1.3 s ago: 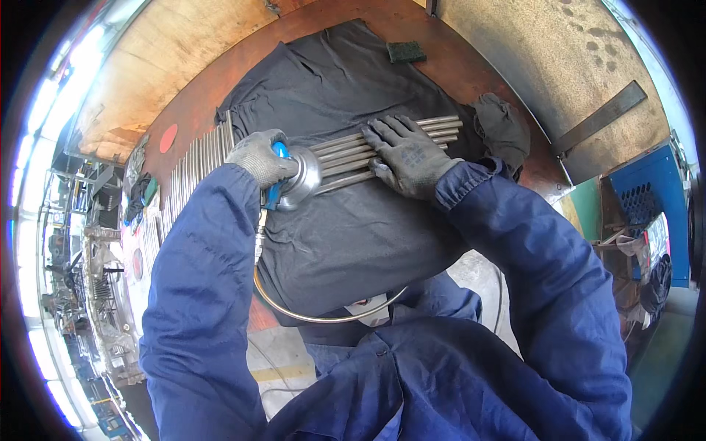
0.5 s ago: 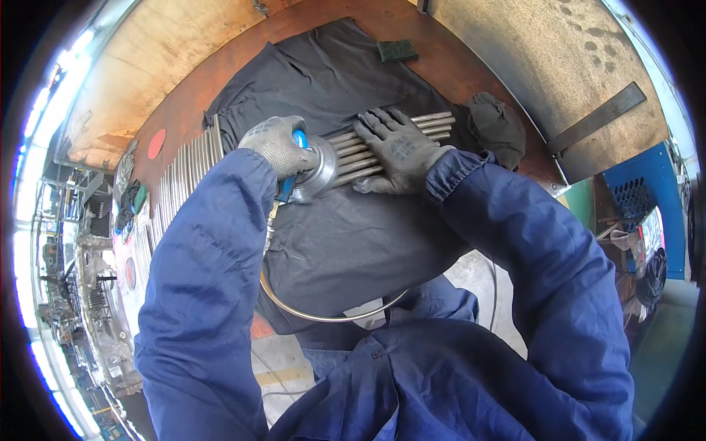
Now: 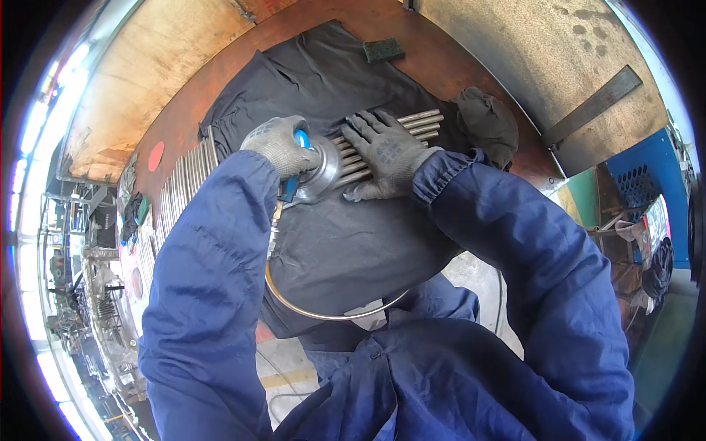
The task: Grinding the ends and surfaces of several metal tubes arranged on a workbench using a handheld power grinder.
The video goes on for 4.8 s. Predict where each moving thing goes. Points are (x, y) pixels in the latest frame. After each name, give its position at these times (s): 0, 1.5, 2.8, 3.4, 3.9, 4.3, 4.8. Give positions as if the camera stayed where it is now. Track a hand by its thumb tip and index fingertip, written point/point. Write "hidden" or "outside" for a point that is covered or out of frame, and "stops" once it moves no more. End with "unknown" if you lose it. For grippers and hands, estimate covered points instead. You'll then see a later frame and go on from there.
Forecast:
blue and silver pneumatic grinder: (310, 166) (311, 167) (311, 161) (291, 169) (305, 173) (291, 175) (324, 155)
left hand: (312, 155)/(302, 134) (312, 157)/(301, 137) (312, 154)/(302, 132) (292, 161)/(282, 141) (306, 167)/(296, 145) (293, 165)/(283, 144) (327, 147)/(316, 125)

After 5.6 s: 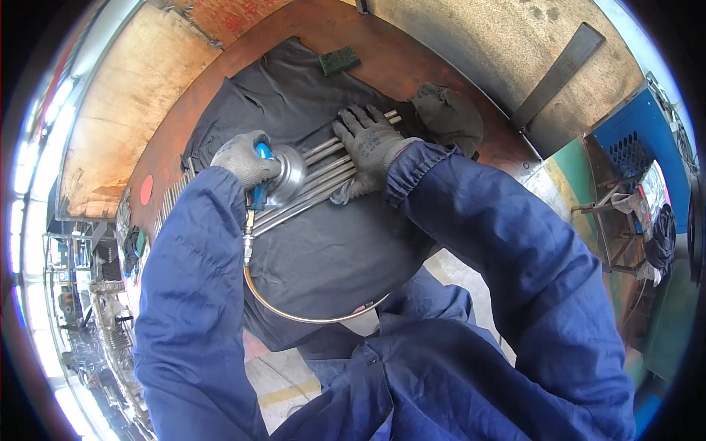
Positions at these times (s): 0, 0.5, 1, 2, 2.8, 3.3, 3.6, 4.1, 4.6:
blue and silver pneumatic grinder: (275, 174) (268, 175) (274, 173) (280, 174) (257, 187) (242, 214) (238, 213) (241, 217) (241, 224)
bunch of steel tubes: (322, 172) (321, 171) (320, 172) hidden (319, 174) (313, 184) stops
left hand: (277, 166)/(267, 148) (272, 166)/(262, 150) (279, 163)/(268, 148) (282, 165)/(272, 147) (258, 179)/(247, 162) (241, 206)/(231, 190) (236, 207)/(227, 193) (238, 212)/(230, 197) (238, 220)/(229, 203)

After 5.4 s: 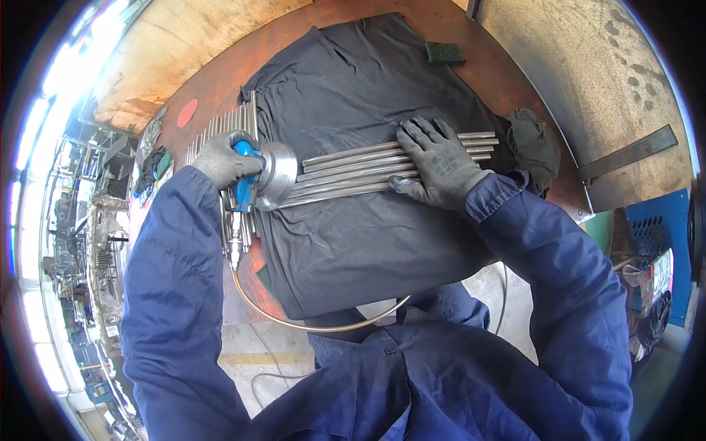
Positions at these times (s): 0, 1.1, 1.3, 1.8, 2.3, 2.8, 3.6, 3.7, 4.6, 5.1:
blue and silver pneumatic grinder: (263, 175) (294, 184) (296, 183) (323, 175) (317, 169) (324, 169) (341, 164) (366, 159) (342, 160) (343, 158)
bunch of steel tubes: (378, 169) (381, 167) (384, 168) (382, 168) (391, 167) (392, 165) (398, 164) stops
left hand: (259, 164)/(255, 151) (293, 175)/(285, 155) (295, 178)/(286, 155) (331, 165)/(319, 142) (322, 159)/(308, 141) (331, 161)/(320, 139) (346, 158)/(334, 134) (375, 150)/(358, 129) (350, 154)/(338, 131) (351, 150)/(338, 129)
right hand: (397, 185)/(407, 130) (398, 184)/(405, 131) (398, 189)/(405, 135) (397, 190)/(406, 133) (396, 188)/(410, 130) (417, 191)/(433, 128) (416, 190)/(428, 131) (417, 189)/(429, 130) (415, 190)/(424, 130) (414, 194)/(425, 129)

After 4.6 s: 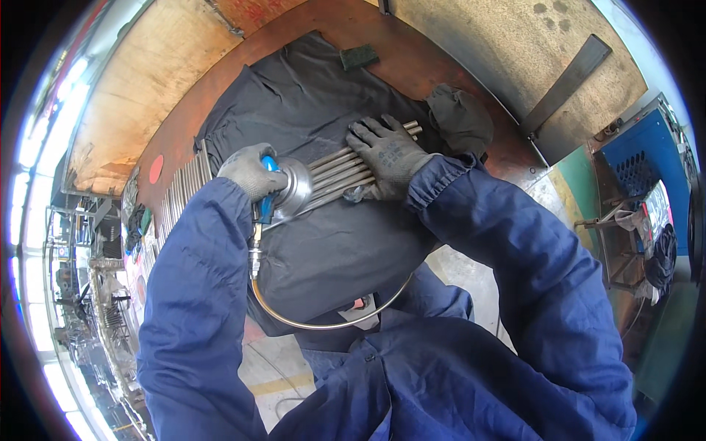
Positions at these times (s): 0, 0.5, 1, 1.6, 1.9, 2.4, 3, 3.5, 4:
blue and silver pneumatic grinder: (281, 185) (282, 183) (276, 187) (282, 186) (307, 177) (307, 177) (265, 204) (299, 176) (292, 175)
left hand: (285, 178)/(274, 160) (285, 174)/(274, 158) (280, 181)/(268, 163) (283, 180)/(273, 162) (308, 170)/(299, 151) (307, 168)/(296, 149) (263, 198)/(255, 181) (300, 172)/(291, 149) (294, 165)/(284, 147)

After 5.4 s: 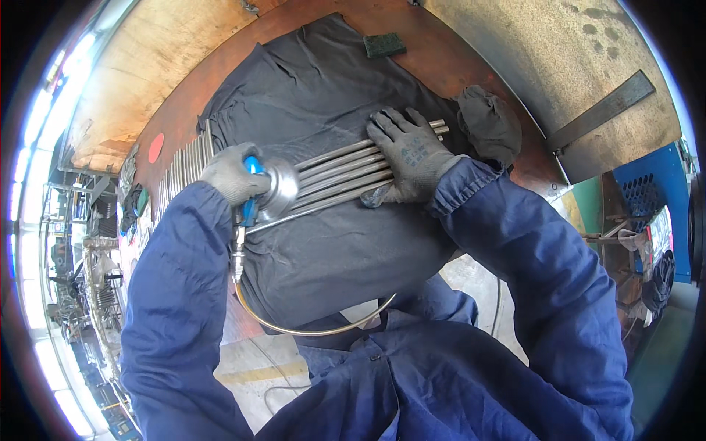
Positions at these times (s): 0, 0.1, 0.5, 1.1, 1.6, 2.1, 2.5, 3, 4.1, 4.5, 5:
blue and silver pneumatic grinder: (266, 187) (283, 178) (303, 177) (304, 173) (308, 172) (271, 189) (318, 173) (277, 189) (322, 182) (256, 206) (313, 183)
bunch of steel tubes: (344, 175) (345, 175) (348, 172) (348, 168) (346, 170) (343, 173) (358, 171) (347, 179) (347, 188) (347, 192) (353, 188)
left hand: (266, 181)/(258, 161) (286, 170)/(277, 147) (303, 172)/(295, 147) (305, 167)/(296, 147) (310, 165)/(300, 144) (273, 181)/(263, 161) (321, 169)/(312, 140) (277, 185)/(267, 163) (322, 178)/(311, 151) (257, 202)/(248, 179) (315, 177)/(303, 155)

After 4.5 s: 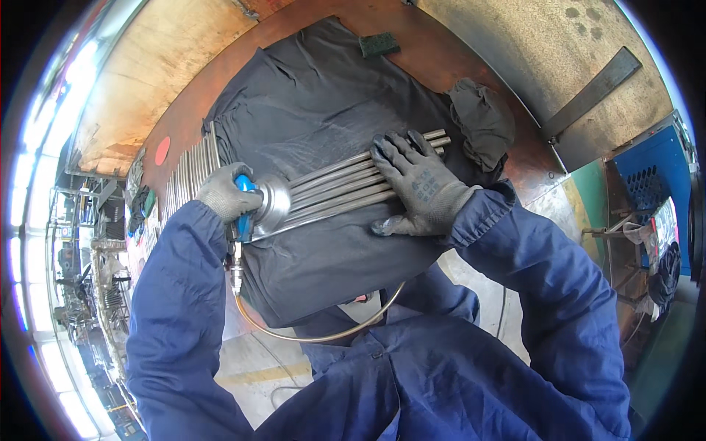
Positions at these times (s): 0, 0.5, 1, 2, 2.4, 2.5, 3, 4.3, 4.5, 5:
blue and silver pneumatic grinder: (259, 203) (312, 179) (253, 207) (326, 171) (292, 186) (306, 182) (313, 176) (284, 203) (265, 199) (259, 203)
bunch of steel tubes: (345, 186) (351, 183) (341, 187) (361, 173) (350, 183) (353, 183) (352, 183) (345, 180) (343, 181) (339, 194)
left hand: (260, 198)/(251, 177) (314, 173)/(303, 153) (253, 201)/(243, 185) (327, 167)/(317, 143) (295, 179)/(286, 158) (306, 176)/(298, 154) (319, 168)/(310, 142) (279, 200)/(271, 174) (264, 192)/(254, 171) (258, 198)/(251, 175)
right hand: (382, 228)/(382, 151) (382, 225)/(382, 149) (383, 223)/(381, 147) (379, 213)/(377, 134) (381, 228)/(379, 145) (382, 228)/(381, 146) (380, 226)/(388, 142) (380, 205)/(385, 134) (376, 200)/(384, 133) (390, 221)/(386, 158)

